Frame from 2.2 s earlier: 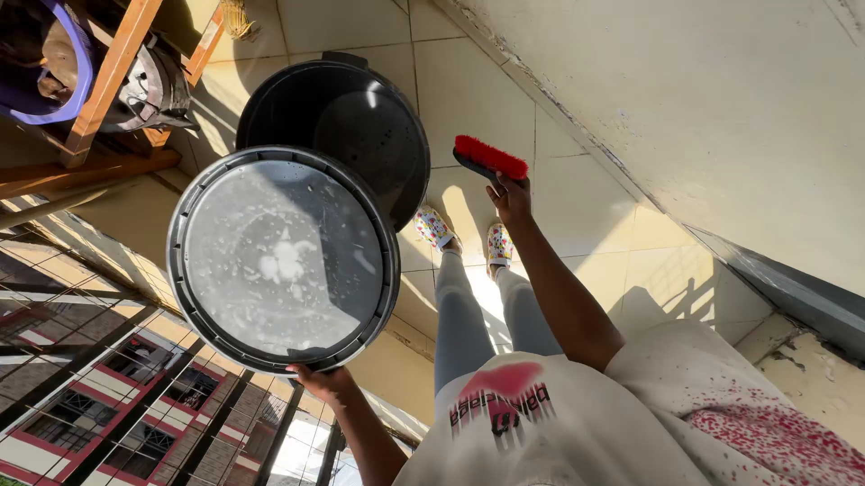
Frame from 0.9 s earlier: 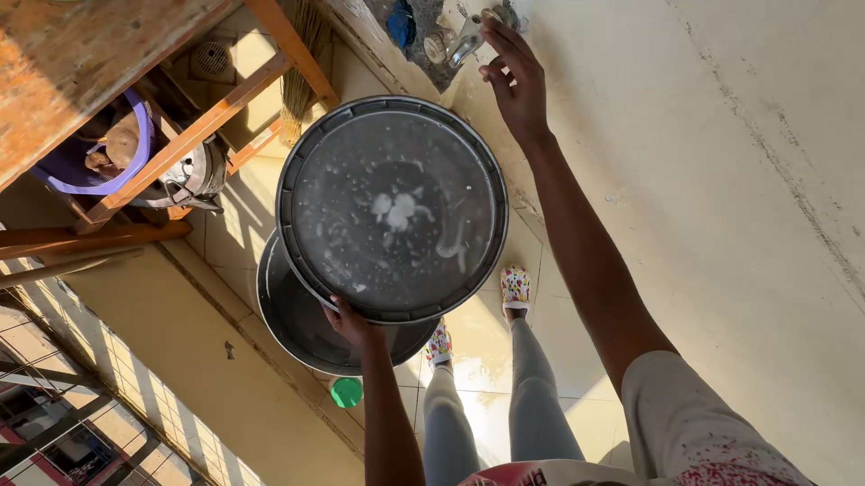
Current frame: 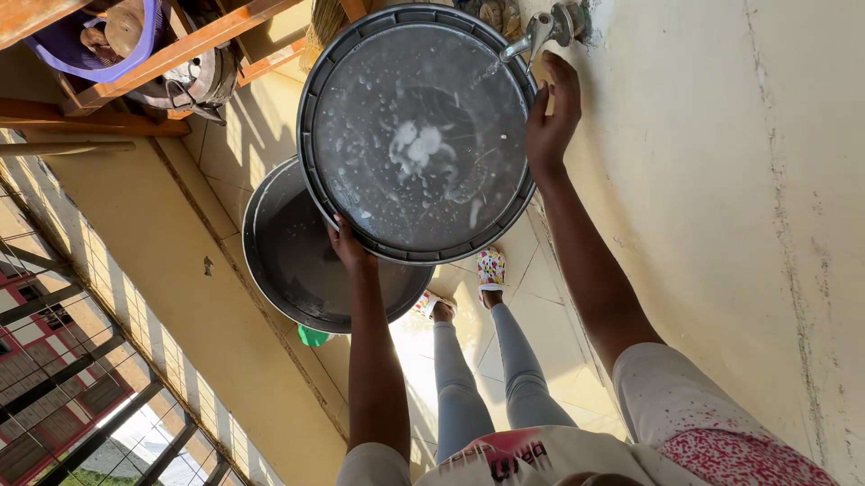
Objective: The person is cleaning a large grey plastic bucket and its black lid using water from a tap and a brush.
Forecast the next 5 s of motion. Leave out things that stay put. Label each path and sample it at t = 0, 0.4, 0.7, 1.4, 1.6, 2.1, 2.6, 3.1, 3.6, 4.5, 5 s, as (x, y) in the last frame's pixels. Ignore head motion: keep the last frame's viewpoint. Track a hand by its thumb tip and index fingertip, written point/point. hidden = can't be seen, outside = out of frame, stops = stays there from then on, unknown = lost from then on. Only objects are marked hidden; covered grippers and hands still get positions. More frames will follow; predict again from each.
round black plastic lid: (419, 134) (423, 133) (419, 143) (443, 132) (442, 132) (444, 125) (408, 121) (414, 98) (389, 130) (416, 114) (395, 87)
large grey plastic bucket: (318, 263) (318, 263) (318, 263) (344, 255) (332, 253) (255, 238) (205, 190) stops
left hand: (336, 214)/(334, 202) (342, 217)/(339, 205) (325, 213)/(330, 201) (414, 285)/(426, 269) (393, 293)/(398, 275) (293, 313)/(299, 302) (329, 238)/(333, 220) (353, 167)/(366, 169) (335, 180)/(335, 168) (385, 209)/(395, 198) (454, 109)/(411, 85)
right hand: (528, 88)/(530, 64) (442, 85)/(449, 39) (507, 92)/(529, 67) (542, 160)/(537, 164) (546, 158)/(538, 158) (545, 152)/(536, 146) (517, 134)/(509, 122) (487, 122)/(496, 117) (432, 168)/(425, 166) (508, 146)/(502, 132) (504, 126)/(499, 111)

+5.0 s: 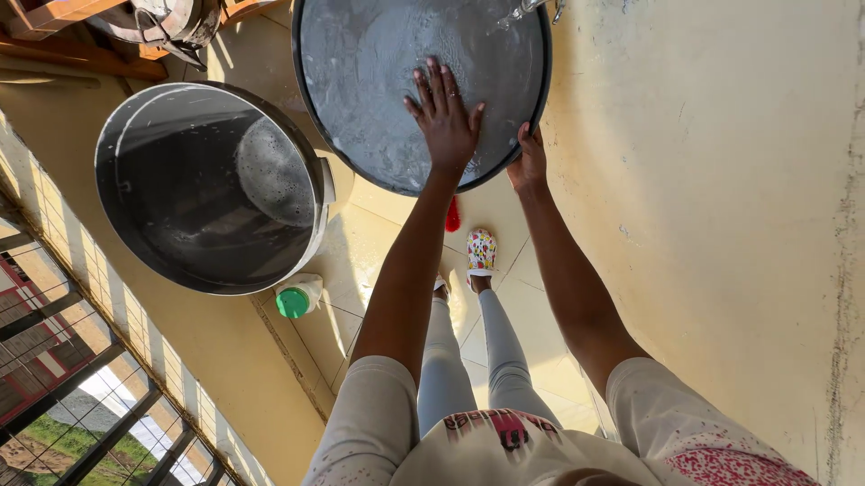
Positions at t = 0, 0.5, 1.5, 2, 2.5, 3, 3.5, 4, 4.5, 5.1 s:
round black plastic lid: (422, 68) (436, 89) (423, 57) (409, 70) (449, 80) (430, 52) (423, 85) (433, 55) (414, 55) (434, 92)
left hand: (481, 98)/(442, 67) outside (358, 155)/(364, 147) (389, 163)/(392, 151) (410, 183)/(417, 170) (425, 134)/(431, 121) (370, 176)/(378, 162) (403, 157)/(408, 143) (394, 163)/(400, 151) (365, 164)/(367, 150)
right hand: (528, 123)/(523, 108) (540, 143)/(531, 127) (538, 108)/(524, 93) (475, 34)/(477, 27) unknown

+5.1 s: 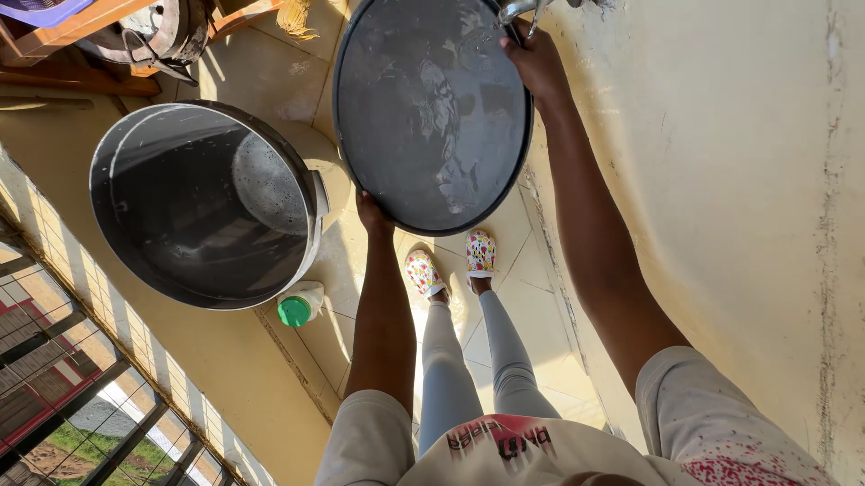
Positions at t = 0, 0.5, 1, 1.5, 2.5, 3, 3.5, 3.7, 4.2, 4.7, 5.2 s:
round black plastic lid: (432, 108) (434, 107) (427, 126) (432, 100) (389, 105) (384, 98) (398, 106) (403, 109) (388, 104) (399, 104) (384, 124)
left hand: (366, 182)/(366, 167) (320, 150)/(336, 156) (316, 169)/(333, 169) (347, 168)/(364, 165) (302, 181)/(330, 188) (291, 182)/(315, 177) (315, 202)/(335, 189) (323, 205)/(340, 187) (326, 211)/(344, 189) (331, 207)/(348, 187) (316, 225)/(330, 208)
right hand: (497, 35)/(502, 22) (553, 89)/(546, 103) (547, 92)/(534, 110) (554, 71)/(551, 99) (512, 37)/(507, 38) (516, 41)/(508, 40) unknown

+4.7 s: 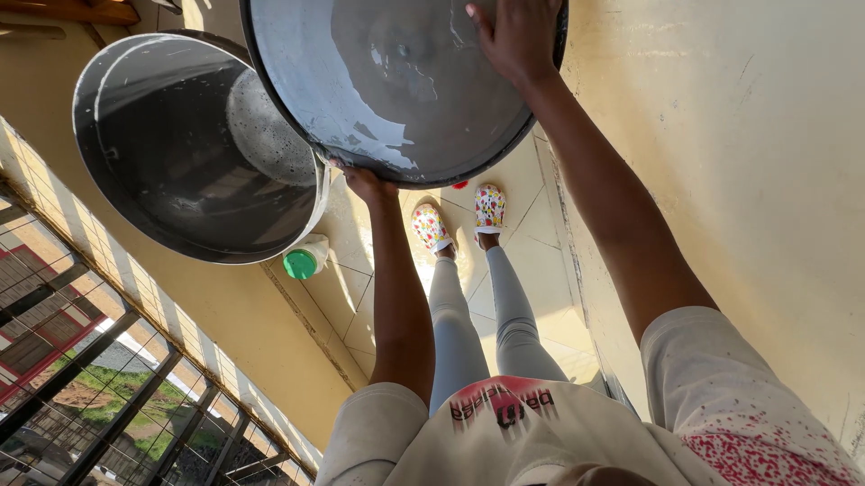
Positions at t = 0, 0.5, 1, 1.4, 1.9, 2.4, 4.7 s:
round black plastic lid: (401, 51) (386, 72) (416, 69) (424, 73) (473, 119) (492, 80) (440, 116)
left hand: (328, 165)/(345, 145) (313, 183)/(327, 166) (424, 132)/(416, 118) (486, 181)/(468, 153) (377, 196)/(359, 177) (380, 147)/(381, 135) (341, 203)/(349, 187)
right hand: (466, 29)/(491, 9) (450, 127)/(463, 78) (437, 124)/(459, 65) (516, 129)/(524, 108) (562, 189)/(563, 159) (565, 175)/(584, 137) unknown

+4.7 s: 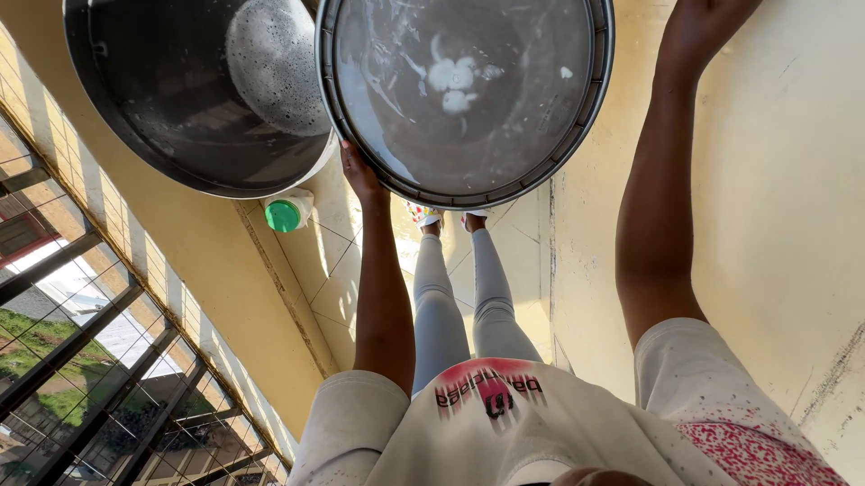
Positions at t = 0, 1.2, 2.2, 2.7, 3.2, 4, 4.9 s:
round black plastic lid: (464, 73) (285, 67) (344, 42) (320, 60) (317, 56) (100, 38) outside
left hand: (343, 141)/(355, 128) (267, 183)/(247, 187) (322, 66)/(255, 52) (359, 157)/(342, 146) (357, 165)/(346, 152) (225, 128)/(210, 121) (34, 2)/outside

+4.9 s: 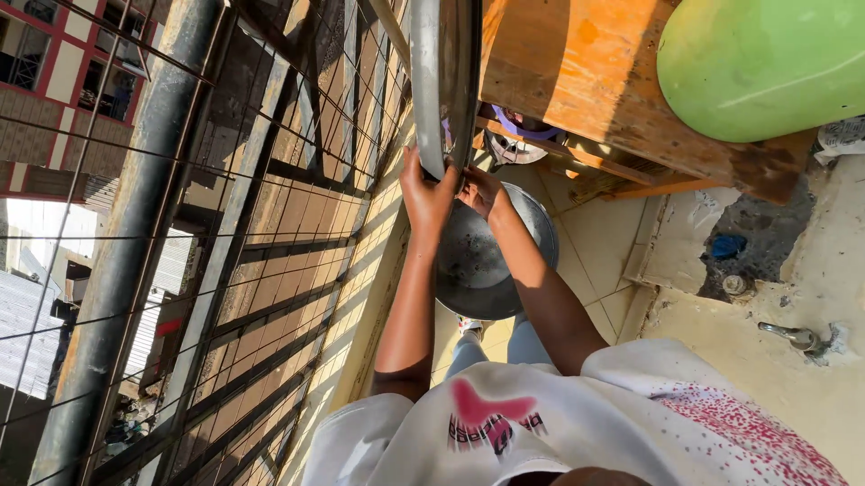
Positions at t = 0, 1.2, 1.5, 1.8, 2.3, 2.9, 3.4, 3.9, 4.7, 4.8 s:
round black plastic lid: (443, 68) outside outside outside (452, 82) (405, 66) (391, 165) (406, 288) (382, 375) (391, 377)
left hand: (450, 162)/(438, 145) (383, 82)/(366, 78) (388, 80)/(358, 84) (392, 95)/(360, 91) (436, 186)/(406, 180) (418, 171)/(385, 174) (378, 272)/(361, 272) (330, 396)/(321, 391) (330, 465)/(325, 463) (334, 460)/(330, 458)
right hand: (462, 169)/(454, 163) (430, 69)/(421, 69) (428, 68)/(418, 68) (440, 92)/(430, 93) (468, 190)/(456, 198) (494, 166)/(490, 160) (491, 149)/(500, 134) (442, 212)/(445, 174) (434, 287)/(433, 286) (439, 283)/(438, 284)

